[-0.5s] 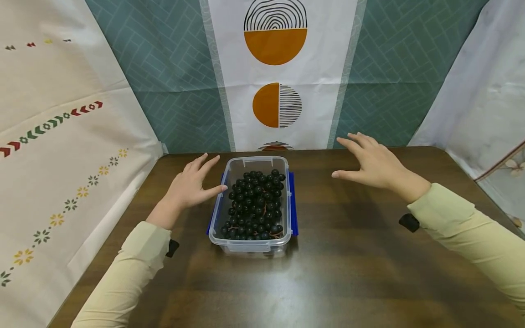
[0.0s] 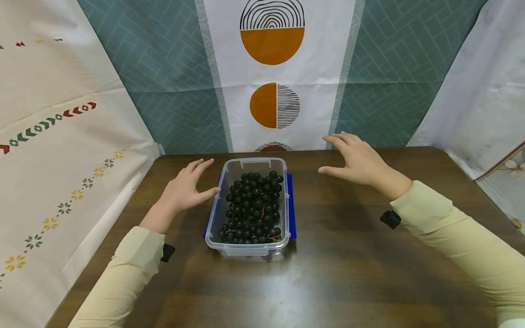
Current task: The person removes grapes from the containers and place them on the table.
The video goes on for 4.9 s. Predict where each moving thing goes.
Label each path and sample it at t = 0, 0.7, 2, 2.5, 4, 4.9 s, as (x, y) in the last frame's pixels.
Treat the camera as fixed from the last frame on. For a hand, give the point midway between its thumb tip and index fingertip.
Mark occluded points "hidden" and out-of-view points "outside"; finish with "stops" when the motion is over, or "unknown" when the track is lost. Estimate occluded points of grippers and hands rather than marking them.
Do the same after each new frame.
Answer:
left hand: (213, 174) (213, 176) (216, 182) (216, 185) (218, 190) (218, 189)
right hand: (321, 154) (305, 155) (274, 165) (264, 169) (248, 179) (248, 179)

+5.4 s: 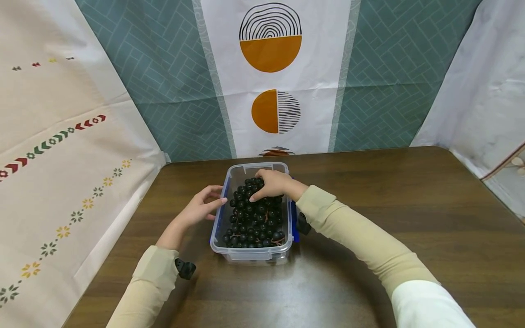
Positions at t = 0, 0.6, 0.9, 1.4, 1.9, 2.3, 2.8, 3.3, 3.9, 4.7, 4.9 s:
right hand: (250, 187) (252, 190) (254, 190) (258, 193) (254, 193) (255, 196) (255, 198) (255, 199) (256, 198) stops

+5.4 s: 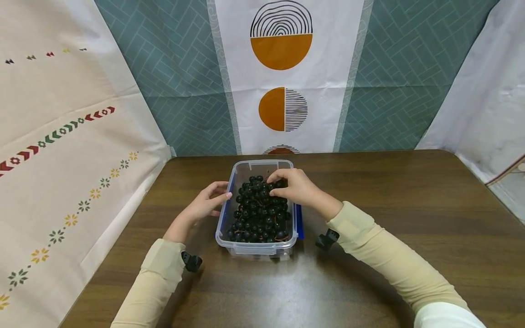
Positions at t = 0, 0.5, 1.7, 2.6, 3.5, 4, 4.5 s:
bunch of dark grapes: (267, 202) (268, 200) (274, 194) (273, 187) (277, 181) (283, 176) (293, 169)
right hand: (266, 189) (269, 186) (275, 178) (277, 170) (285, 162) (291, 157) (298, 151)

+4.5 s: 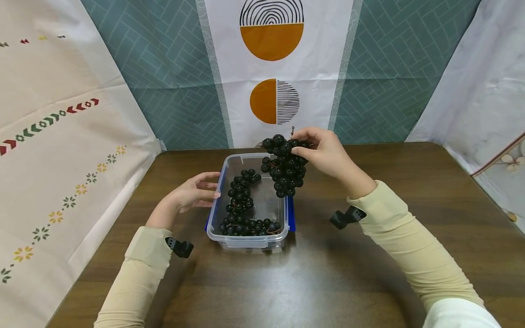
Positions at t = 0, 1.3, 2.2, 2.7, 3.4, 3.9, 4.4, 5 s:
bunch of dark grapes: (285, 163) (313, 162) (315, 167) (313, 170) (320, 174) (323, 173) (327, 172) (331, 172)
right hand: (289, 145) (321, 145) (322, 153) (320, 156) (328, 160) (334, 162) (339, 163) (344, 164)

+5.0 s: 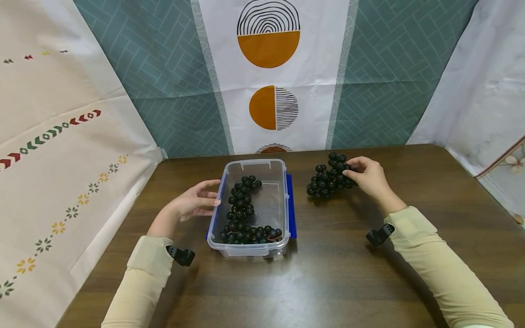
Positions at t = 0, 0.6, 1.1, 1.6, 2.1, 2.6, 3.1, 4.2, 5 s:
bunch of dark grapes: (331, 177) (332, 177) (335, 179) (339, 182) stops
right hand: (344, 168) (346, 167) (351, 171) (355, 177) (359, 183) (358, 182) (359, 182) (358, 183) (346, 187)

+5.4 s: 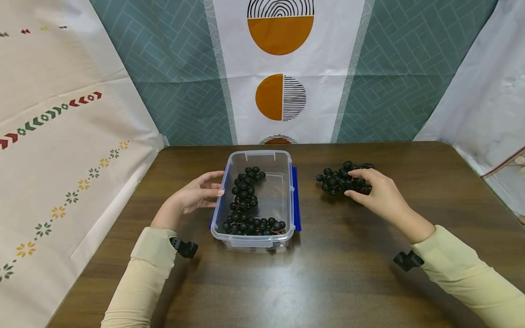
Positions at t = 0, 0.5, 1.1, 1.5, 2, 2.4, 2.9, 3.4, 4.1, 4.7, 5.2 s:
right hand: (347, 183) (336, 185) (322, 193) (311, 196) (291, 201) (280, 204) (268, 208) (263, 215) (263, 222) (258, 224) (253, 226)

